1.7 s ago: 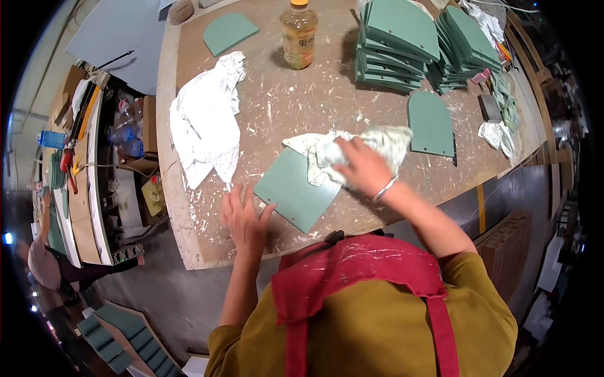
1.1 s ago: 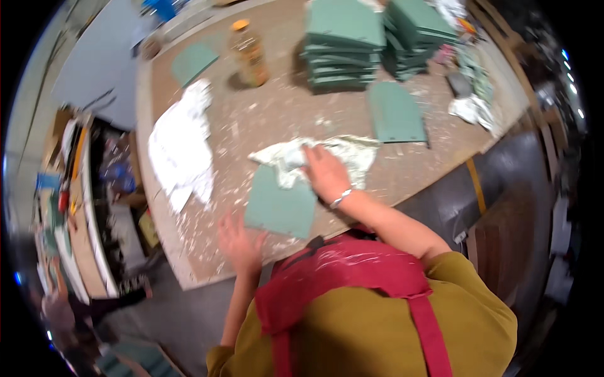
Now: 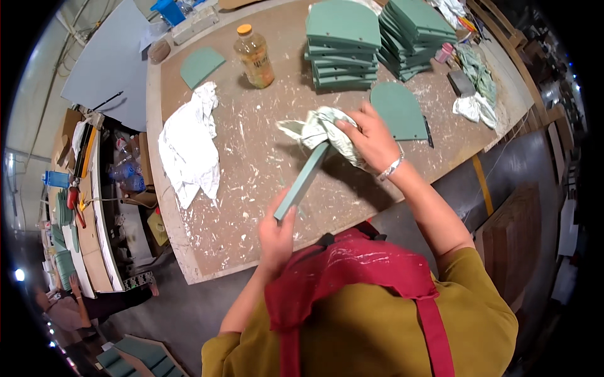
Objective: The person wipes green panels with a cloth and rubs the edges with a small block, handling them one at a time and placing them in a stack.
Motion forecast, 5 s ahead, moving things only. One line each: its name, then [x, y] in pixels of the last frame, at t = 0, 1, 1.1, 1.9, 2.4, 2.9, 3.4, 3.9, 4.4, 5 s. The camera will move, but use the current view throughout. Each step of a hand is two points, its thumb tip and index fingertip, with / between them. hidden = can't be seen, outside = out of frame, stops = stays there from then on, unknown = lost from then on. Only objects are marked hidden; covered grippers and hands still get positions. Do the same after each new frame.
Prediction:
green arched panel: [304, 179] [279, 169] [282, 166] [308, 189] [303, 181] [264, 189] [273, 182] [300, 174] [296, 165] [262, 182]
stained white cloth: [327, 132] [293, 195] [289, 200] [340, 142] [362, 124] [289, 158] [299, 155] [329, 154] [323, 161] [364, 154]
left hand: [291, 210]/[285, 192] [257, 190]/[270, 184] [259, 191]/[270, 185] [314, 236]/[310, 212] [281, 212]/[289, 195] [270, 191]/[263, 175] [254, 212]/[250, 199] [286, 187]/[283, 171] [277, 177]/[273, 164] [217, 176]/[224, 160]
right hand: [335, 132]/[334, 121] [305, 193]/[297, 183] [299, 214]/[288, 206] [335, 150]/[333, 141] [366, 111]/[361, 105] [297, 157]/[292, 134] [314, 143]/[299, 136] [331, 159]/[333, 135] [342, 148]/[332, 144] [374, 135]/[368, 131]

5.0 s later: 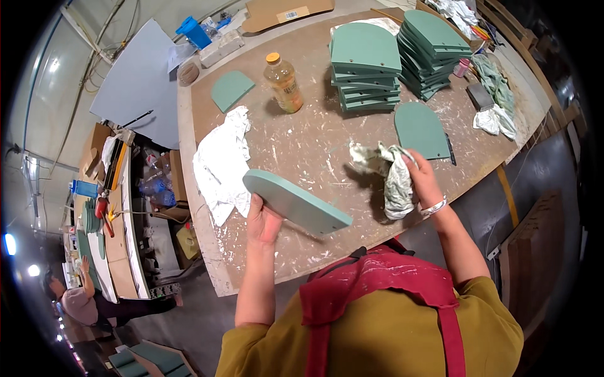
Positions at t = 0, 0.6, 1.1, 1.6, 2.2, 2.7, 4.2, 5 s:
green arched panel: [296, 203] [289, 218] [316, 228] [319, 221] [325, 218] [314, 231] [331, 210] [351, 190]
stained white cloth: [392, 175] [365, 188] [328, 194] [408, 180] [408, 180] [408, 180] [404, 178] [469, 180]
smartphone with pink back: hidden hidden hidden [487, 30] [460, 26] [453, 27] hidden hidden
left hand: [253, 196]/[260, 181] [271, 183]/[284, 174] [289, 181]/[294, 176] [298, 195]/[294, 189] [305, 200]/[288, 197] [291, 209]/[278, 209] [299, 193]/[295, 188] [403, 158]/[402, 143]
right hand: [401, 157]/[395, 153] [383, 187]/[377, 157] [332, 171]/[325, 157] [455, 127]/[448, 114] [463, 36]/[460, 35] [460, 40]/[454, 37] [429, 182]/[419, 167] [474, 167]/[469, 153]

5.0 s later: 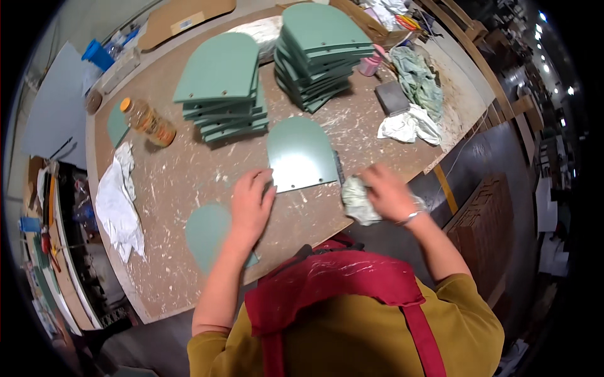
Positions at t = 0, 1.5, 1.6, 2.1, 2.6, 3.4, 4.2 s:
green arched panel: [301, 155] [301, 155] [301, 155] [301, 155] [301, 155] [301, 155] [285, 149]
stained white cloth: [366, 201] [408, 164] [408, 164] [363, 170] [361, 171] [329, 164] [320, 181]
slim dark utility knife: [339, 168] [359, 124] [361, 112] [368, 114] stops
left hand: [272, 190]/[269, 173] [363, 148]/[367, 139] [365, 138]/[369, 129] [346, 159]/[347, 156] [334, 152]/[332, 149] [309, 184]/[307, 178] [276, 175]/[256, 158]
right hand: [371, 188]/[364, 172] [395, 139]/[393, 130] [396, 137]/[395, 129] [385, 128]/[383, 128] [410, 120]/[407, 99] [372, 146]/[367, 117] [333, 183]/[324, 178]

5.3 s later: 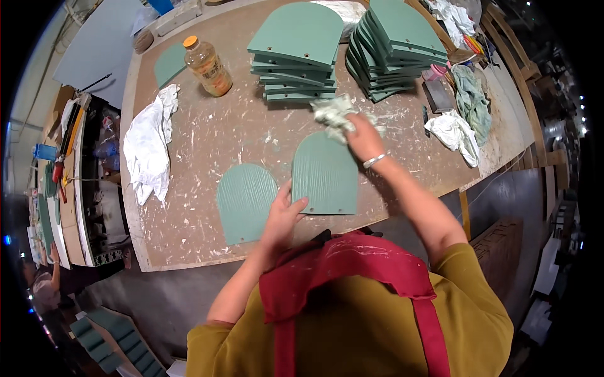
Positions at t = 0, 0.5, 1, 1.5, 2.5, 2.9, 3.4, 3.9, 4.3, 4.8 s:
green arched panel: [325, 174] [326, 171] [347, 162] [342, 171] [356, 198] [341, 160] [309, 166] [274, 174] [261, 159] [270, 203]
stained white cloth: [340, 117] [339, 121] [405, 133] [346, 126] [327, 157] [381, 135] [305, 162] [323, 185] [302, 172] [283, 152]
left hand: [304, 198]/[301, 180] [298, 185]/[300, 175] [324, 189]/[325, 167] [332, 178]/[330, 162] [320, 218]/[341, 203] [300, 183]/[299, 169] [298, 195]/[301, 177] [228, 169]/[241, 160] [258, 150]/[274, 152] [250, 162]/[273, 167]
right hand: [344, 135]/[339, 123] [348, 141]/[345, 129] [418, 133]/[414, 126] [363, 153]/[366, 140] [340, 169]/[333, 158] [396, 146]/[388, 124] [322, 197]/[306, 174] [323, 169]/[310, 162] [327, 207]/[317, 186] [273, 148]/[269, 144]

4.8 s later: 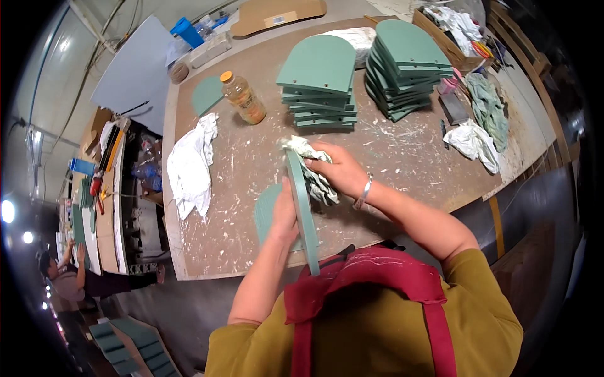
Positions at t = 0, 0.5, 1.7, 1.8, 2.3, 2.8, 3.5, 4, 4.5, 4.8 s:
green arched panel: [302, 211] [265, 209] [283, 204] stops
green arched panel: [318, 64] [318, 64] [311, 64] [309, 62] [370, 170] [365, 200] [357, 199] [354, 198] [356, 197] [357, 183]
stained white cloth: [313, 170] [358, 207] [355, 126] [357, 127] [386, 161] [397, 188] [391, 188] [388, 186] [389, 185] [383, 181]
left hand: [286, 180]/[306, 185] [241, 204]/[256, 203] [277, 78]/[273, 77] [273, 77]/[269, 75] [375, 172]/[373, 158] [385, 184]/[397, 182] [378, 179]/[391, 175] [378, 179]/[387, 179] [374, 165]/[382, 171] [354, 156]/[355, 155]
right hand: [304, 166]/[301, 163] [351, 197]/[348, 191] [349, 110]/[354, 87] [351, 111]/[355, 87] [385, 176]/[384, 148] [390, 191]/[394, 175] [389, 187]/[394, 171] [384, 186]/[389, 173] [382, 185]/[389, 172] [377, 182]/[386, 170]

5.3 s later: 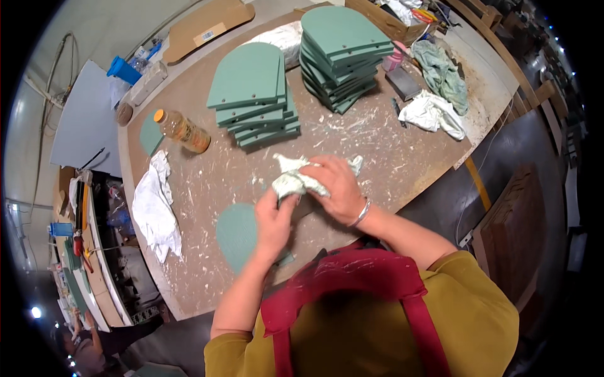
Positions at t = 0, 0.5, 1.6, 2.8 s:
green arched panel: [298, 205] [310, 179] [309, 216] [279, 196]
stained white cloth: [304, 177] [345, 154] [317, 184] [317, 170]
left hand: [295, 195]/[294, 185] [292, 194]/[291, 182] [305, 199]/[308, 182] [257, 212]/[252, 199]
right hand: [308, 189]/[303, 171] [351, 166]/[348, 148] [316, 203]/[315, 187] [315, 156]/[313, 160]

